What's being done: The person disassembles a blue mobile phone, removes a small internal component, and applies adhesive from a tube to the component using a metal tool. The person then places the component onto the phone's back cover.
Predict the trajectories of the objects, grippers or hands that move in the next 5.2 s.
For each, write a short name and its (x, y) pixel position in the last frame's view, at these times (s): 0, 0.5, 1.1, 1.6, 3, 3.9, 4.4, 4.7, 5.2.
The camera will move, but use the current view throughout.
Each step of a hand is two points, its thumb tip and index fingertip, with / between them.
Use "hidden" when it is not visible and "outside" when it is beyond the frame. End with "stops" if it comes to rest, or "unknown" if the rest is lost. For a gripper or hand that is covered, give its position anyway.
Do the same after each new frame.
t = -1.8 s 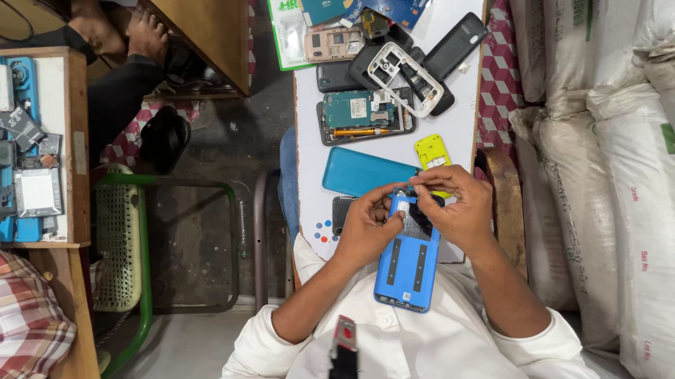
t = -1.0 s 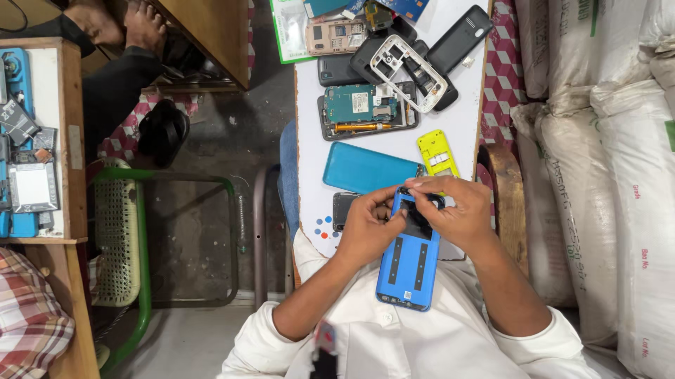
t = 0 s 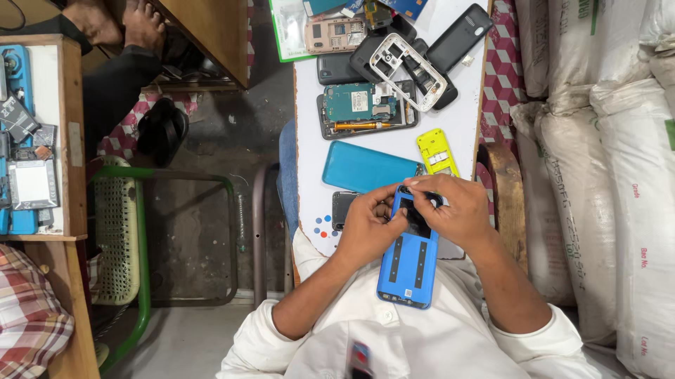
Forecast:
left hand: (404, 214)/(408, 187) (406, 214)/(409, 188) (407, 215)/(412, 189) (406, 217)/(410, 192) (410, 216)/(414, 193) (409, 216)/(412, 189) (410, 219)/(415, 191) (413, 220)/(417, 191) (400, 205)/(402, 172)
right hand: (413, 188)/(418, 184) (412, 186)/(418, 180) (417, 188)/(421, 182) (415, 188)/(419, 180) (422, 186)/(424, 180) (417, 200)/(412, 188) (416, 207)/(415, 190) (418, 200)/(417, 191) (474, 186)/(449, 174)

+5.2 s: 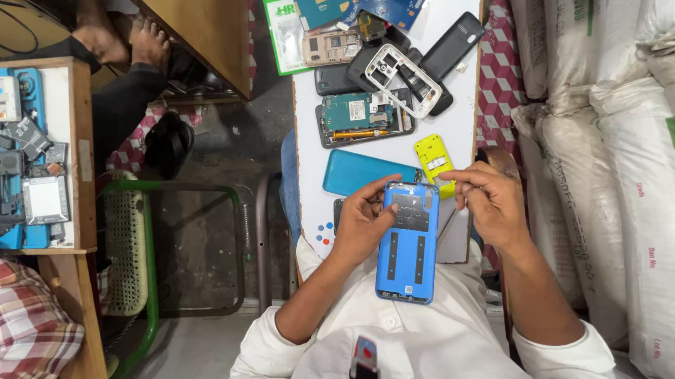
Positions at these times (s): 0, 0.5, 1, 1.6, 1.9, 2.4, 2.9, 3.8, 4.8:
blue mobile phone: (408, 242) (411, 244) (412, 253) stops
left hand: (398, 209)/(399, 177) (401, 208)/(398, 183) (403, 211)/(413, 205) stops
right hand: (470, 189)/(445, 177) (464, 174)/(455, 169) (432, 194)/(434, 183) (428, 201)/(430, 192) (427, 203)/(428, 196) (427, 200)/(428, 193) (430, 198)/(431, 191) (429, 197)/(431, 190) (425, 199)/(427, 191)

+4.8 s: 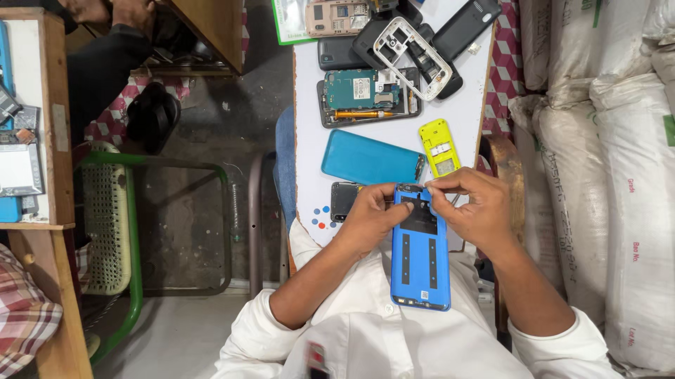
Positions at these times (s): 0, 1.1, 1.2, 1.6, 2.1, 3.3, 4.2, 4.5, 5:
blue mobile phone: (420, 246) (419, 246) (419, 247) (419, 245) (420, 249) (420, 250) (426, 234) (431, 235) (437, 236)
left hand: (411, 206)/(421, 197) (411, 210)/(422, 196) (412, 211)/(423, 193) (413, 209)/(422, 192) (416, 213)/(428, 194) (418, 216)/(430, 195) (414, 204)/(417, 172) (428, 216)/(425, 172) (438, 225)/(437, 175)
right hand: (432, 189)/(435, 181) (434, 193)/(438, 186) (436, 188)/(439, 183) (431, 194)/(434, 190) (436, 188)/(438, 183) (438, 189)/(442, 183) (425, 185)/(431, 173) (431, 184)/(437, 176) (442, 183)/(449, 180)

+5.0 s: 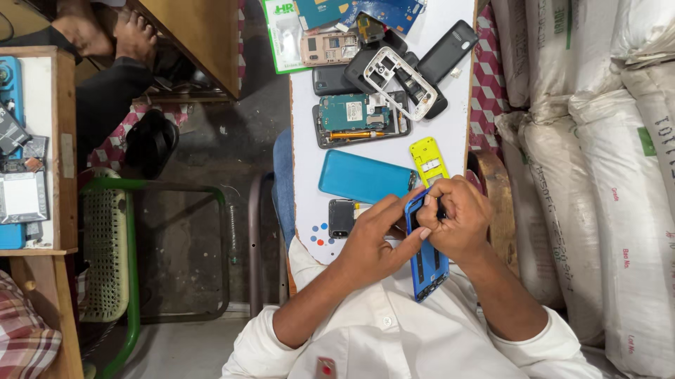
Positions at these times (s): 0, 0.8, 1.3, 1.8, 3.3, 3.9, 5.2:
blue mobile phone: (426, 245) (423, 244) (426, 244) (430, 236) (405, 196) stops
left hand: (426, 235)/(423, 187) (424, 231)/(415, 184) (425, 237)/(418, 186) (433, 245)/(422, 188) (422, 206)/(418, 187) (417, 203)/(413, 193) (410, 194)/(406, 187)
right hand: (428, 195)/(434, 191) (421, 199)/(428, 190) (423, 200)/(429, 194) (429, 196)/(433, 189) (391, 211)/(397, 193) (395, 207)/(404, 198) (397, 204)/(397, 208)

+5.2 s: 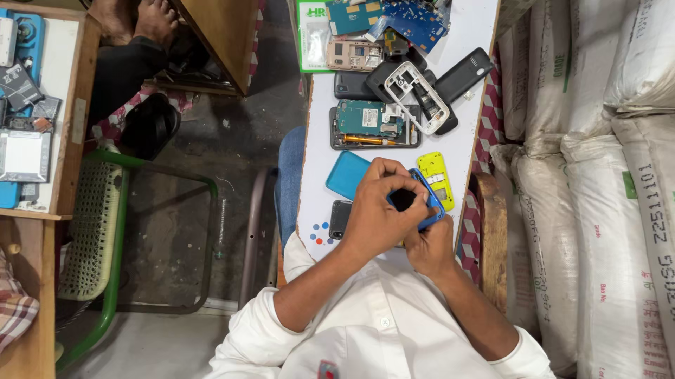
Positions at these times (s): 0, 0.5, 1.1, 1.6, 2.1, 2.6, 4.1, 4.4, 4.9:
blue mobile phone: (411, 204) (412, 201) (409, 204) (407, 207) (401, 215) (416, 239) (415, 229) stops
left hand: (423, 202)/(419, 195) (429, 204)/(426, 195) (423, 206)/(420, 203) (419, 207)/(414, 208) (418, 201)/(414, 197) (412, 202)/(416, 183) stops
right hand: (405, 211)/(403, 215) (402, 217)/(402, 212) (397, 222)/(398, 208) (398, 219)/(394, 213) (397, 217)/(397, 213) (417, 216)/(405, 212) (419, 192)/(421, 176) (419, 193)/(419, 179) (422, 189)/(427, 177)

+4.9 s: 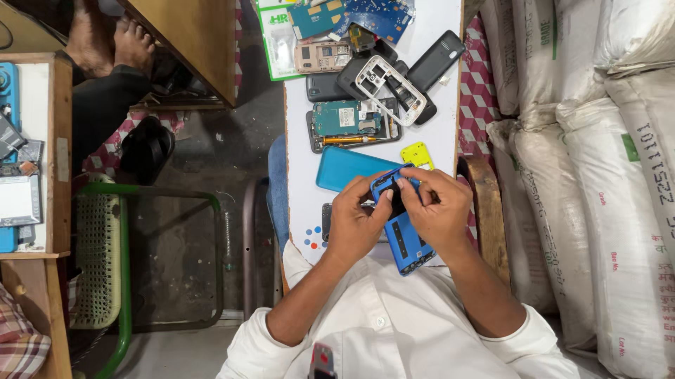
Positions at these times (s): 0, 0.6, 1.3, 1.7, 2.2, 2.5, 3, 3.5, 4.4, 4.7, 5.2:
left hand: (392, 193)/(392, 173) (394, 195)/(397, 191) (390, 193)/(392, 192) (393, 197)/(396, 186) (399, 232)/(402, 208) (400, 238)/(409, 203) (398, 242)/(403, 165) (390, 236)/(408, 194) (394, 238)/(410, 188) (395, 248)/(409, 179) (391, 245)/(419, 203)
right hand: (402, 182)/(406, 169) (402, 182)/(404, 170) (397, 188)/(394, 172) (398, 182)/(400, 171) (401, 195)/(405, 191) (403, 200)/(407, 197) (398, 198)/(402, 193) (391, 196)/(393, 182) (389, 198)/(394, 188) (393, 201)/(397, 197) (396, 200)/(401, 197)

